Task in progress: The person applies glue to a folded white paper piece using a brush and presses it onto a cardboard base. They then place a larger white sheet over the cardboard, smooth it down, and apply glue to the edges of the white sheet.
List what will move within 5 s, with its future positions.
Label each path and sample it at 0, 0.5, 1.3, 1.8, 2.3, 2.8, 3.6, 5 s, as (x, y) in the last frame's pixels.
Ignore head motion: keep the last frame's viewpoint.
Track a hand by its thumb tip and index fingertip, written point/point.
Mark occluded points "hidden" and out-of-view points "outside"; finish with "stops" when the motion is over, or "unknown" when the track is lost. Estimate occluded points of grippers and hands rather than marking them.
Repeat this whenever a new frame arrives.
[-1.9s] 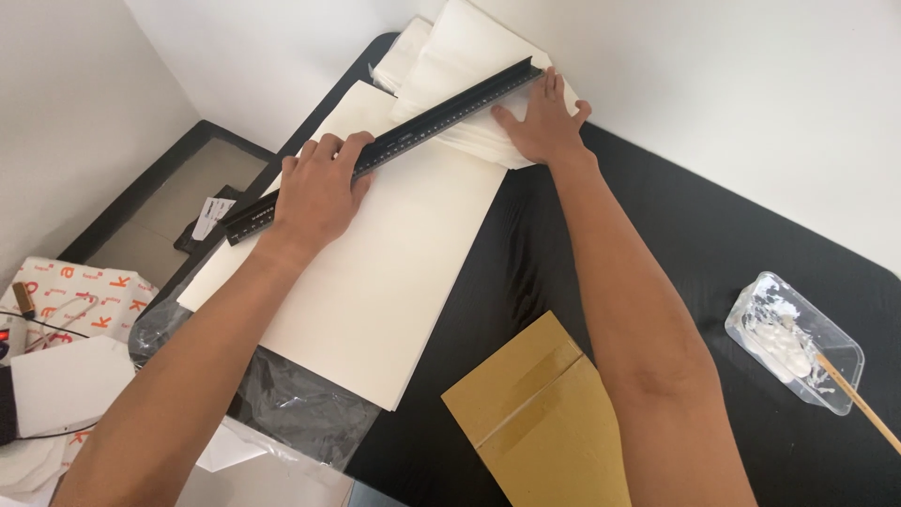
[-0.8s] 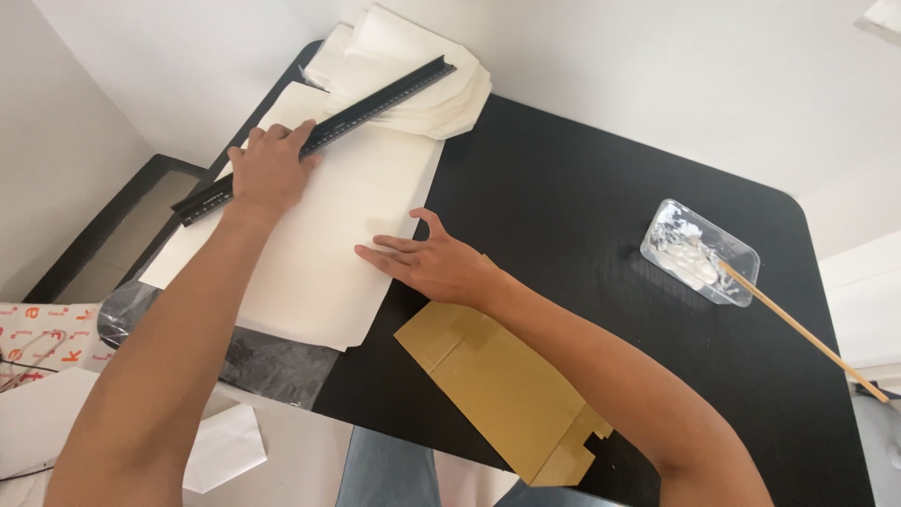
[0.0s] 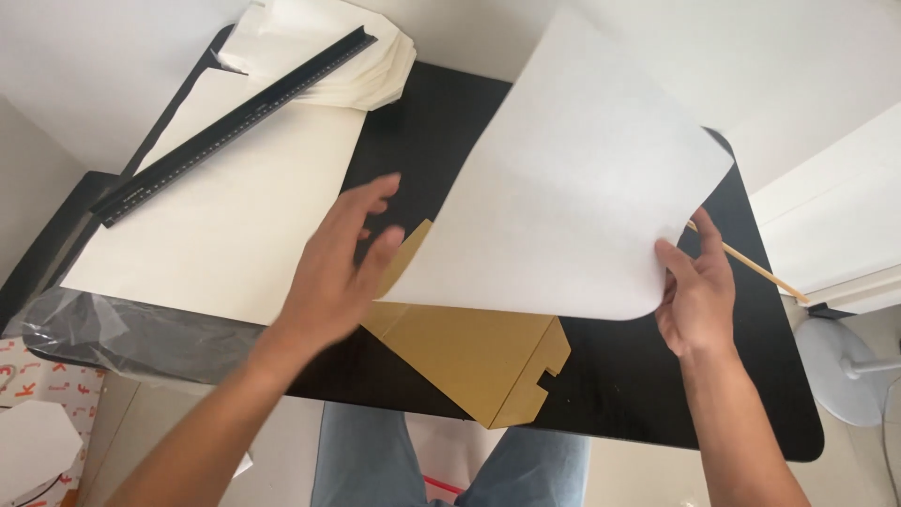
white paper sheet: (570, 190) (561, 217) (659, 185) (555, 240) (470, 311) (501, 229) (557, 302) (571, 309)
brown flattened cardboard box: (458, 338) (456, 330) (462, 400) (421, 367) (379, 307) (427, 303) (467, 291) (477, 288)
left hand: (395, 232)/(395, 182) (439, 400)/(456, 395) (433, 449)/(450, 436) (347, 429)/(354, 390) (308, 358)/(309, 339) (377, 342)/(410, 337) (404, 292)/(442, 253) (433, 249)/(418, 228)
right hand: (664, 241)/(692, 209) (648, 247)/(663, 223) (721, 271)/(730, 217) (625, 302)/(625, 271) (476, 404)/(457, 364) (542, 364)/(536, 345) (562, 331)/(553, 304) (537, 277)/(538, 232)

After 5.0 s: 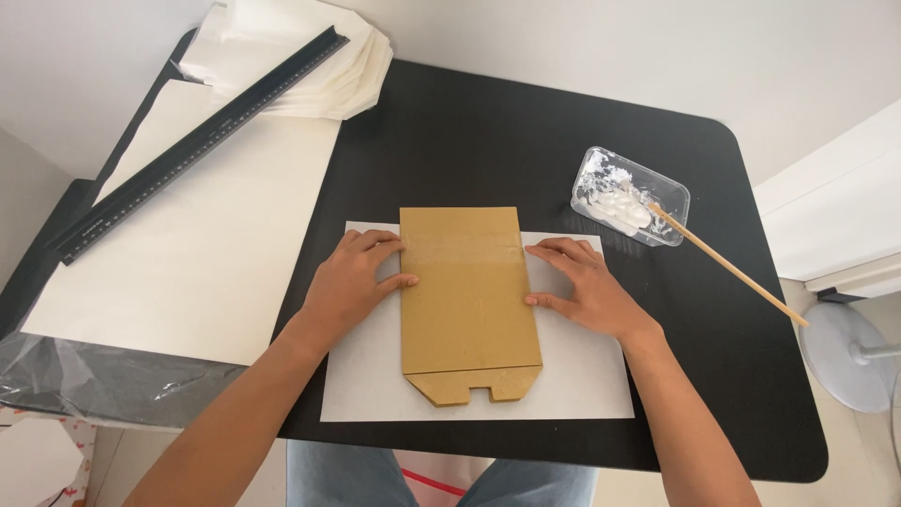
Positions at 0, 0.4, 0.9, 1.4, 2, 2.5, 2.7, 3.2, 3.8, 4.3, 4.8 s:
brown flattened cardboard box: (467, 301) (475, 297) (472, 296) (475, 291) (475, 282) (476, 278) stops
left hand: (414, 274)/(398, 250) (418, 281)/(397, 248) (402, 266)/(401, 258) (427, 295)/(406, 255) (423, 277)/(407, 243) (425, 283)/(410, 256) (421, 279)/(408, 251) stops

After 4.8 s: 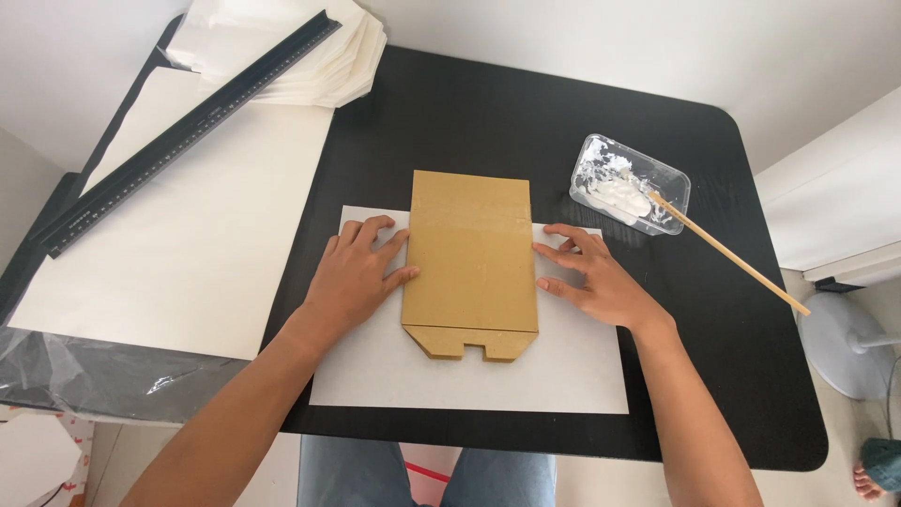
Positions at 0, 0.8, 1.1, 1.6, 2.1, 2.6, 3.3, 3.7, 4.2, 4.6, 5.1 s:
white paper sheet: (556, 327) (556, 327) (555, 329) (554, 327) (459, 310) (465, 310) stops
brown flattened cardboard box: (470, 262) (474, 272) (497, 222) stops
left hand: (416, 266)/(403, 235) (415, 265)/(403, 236) (399, 263)/(368, 219) (381, 250)/(360, 201) (433, 294)/(446, 274) (446, 312)/(464, 287) (451, 310)/(470, 282) (448, 297)/(460, 279) (423, 280)/(426, 242) (418, 296)/(426, 256) (393, 419)/(425, 366)
right hand: (535, 284)/(533, 249) (536, 284)/(534, 248) (535, 284)/(534, 238) (538, 282)/(537, 230) (539, 281)/(538, 230) (534, 282)/(530, 244) (484, 288)/(466, 251) (486, 289)/(467, 254) stops

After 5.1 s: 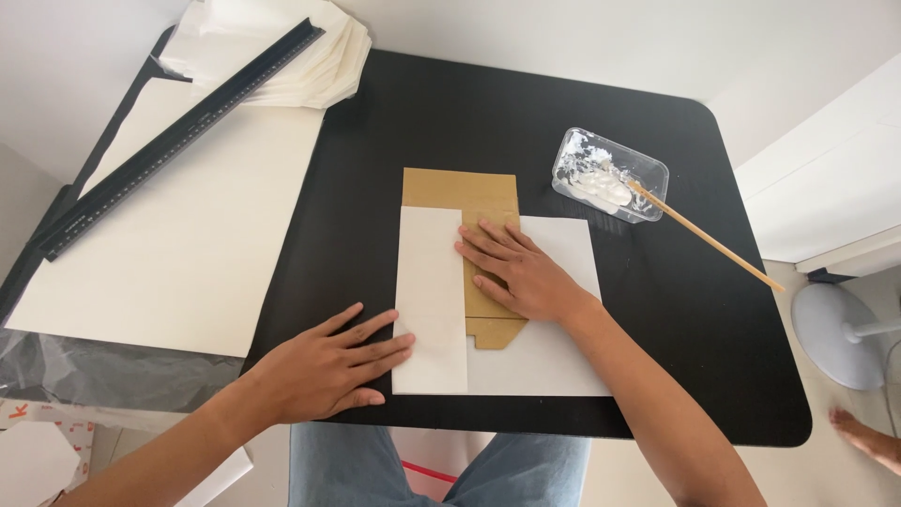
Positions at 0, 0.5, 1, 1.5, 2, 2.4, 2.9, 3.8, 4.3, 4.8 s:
brown flattened cardboard box: (467, 197) (467, 197) (467, 197) (461, 198) (457, 199) (453, 197) stops
left hand: (382, 404)/(413, 352) (375, 460)/(402, 446) (412, 390)/(432, 352) (422, 367)/(429, 355) (440, 291)/(456, 281) (441, 289)/(457, 280) (440, 290)/(456, 281) (444, 293)/(457, 281) (436, 283)/(447, 265) (447, 289)/(459, 277)
right hand: (477, 279)/(455, 243) (478, 279)/(455, 244) (475, 280)/(455, 248) (475, 279)/(455, 251) (497, 270)/(493, 230) (543, 270)/(576, 231) (550, 284)/(594, 249) (483, 316)/(479, 267) (479, 304)/(479, 273) (488, 290)/(473, 268)

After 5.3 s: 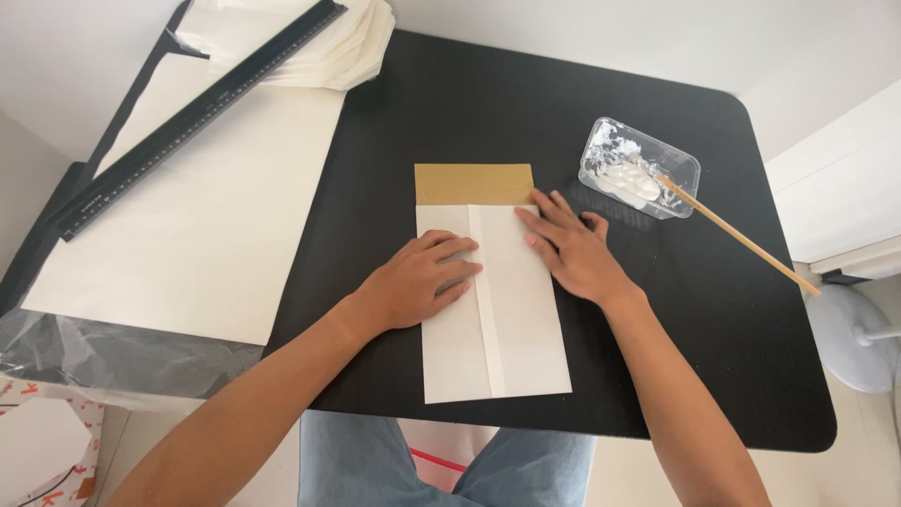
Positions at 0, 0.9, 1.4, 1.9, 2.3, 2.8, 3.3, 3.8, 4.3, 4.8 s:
left hand: (469, 284)/(477, 272) (469, 283)/(476, 273) (466, 285)/(473, 273) (454, 321)/(467, 288) (403, 491)/(444, 423) (492, 263)/(493, 253) (492, 268)/(492, 258) (453, 261)/(461, 247) (474, 259)/(478, 240) (475, 268)/(478, 247)
right hand: (528, 237)/(517, 215) (542, 408)/(556, 300) (499, 287)/(489, 246) (482, 256)/(466, 224) (488, 254)/(468, 224) (489, 255)/(484, 197) (528, 230)/(524, 190) (510, 245)/(513, 205) (504, 245)/(511, 206) (501, 244)/(502, 211)

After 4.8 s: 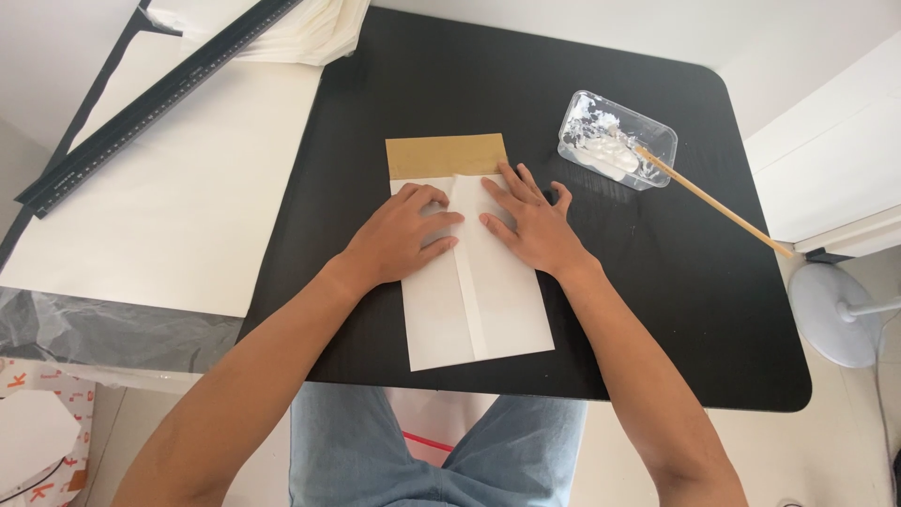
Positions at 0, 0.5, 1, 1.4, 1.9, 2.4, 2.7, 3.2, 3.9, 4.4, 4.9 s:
left hand: (455, 240)/(458, 221) (437, 213)/(451, 210) (407, 277)/(414, 236) (395, 423)/(419, 364) (450, 261)/(448, 255) (446, 287)/(439, 271) (454, 388)/(448, 371) (466, 248)/(469, 243) (466, 236)/(461, 232) stops
right hand: (480, 216)/(481, 184) (459, 234)/(446, 210) (458, 235)/(445, 207) (456, 235)/(444, 208) (458, 236)/(443, 209) (457, 236)/(446, 208) (456, 234)/(443, 208) (461, 240)/(448, 208) (506, 212)/(511, 175) (522, 312)/(551, 230) (519, 298)/(525, 235)

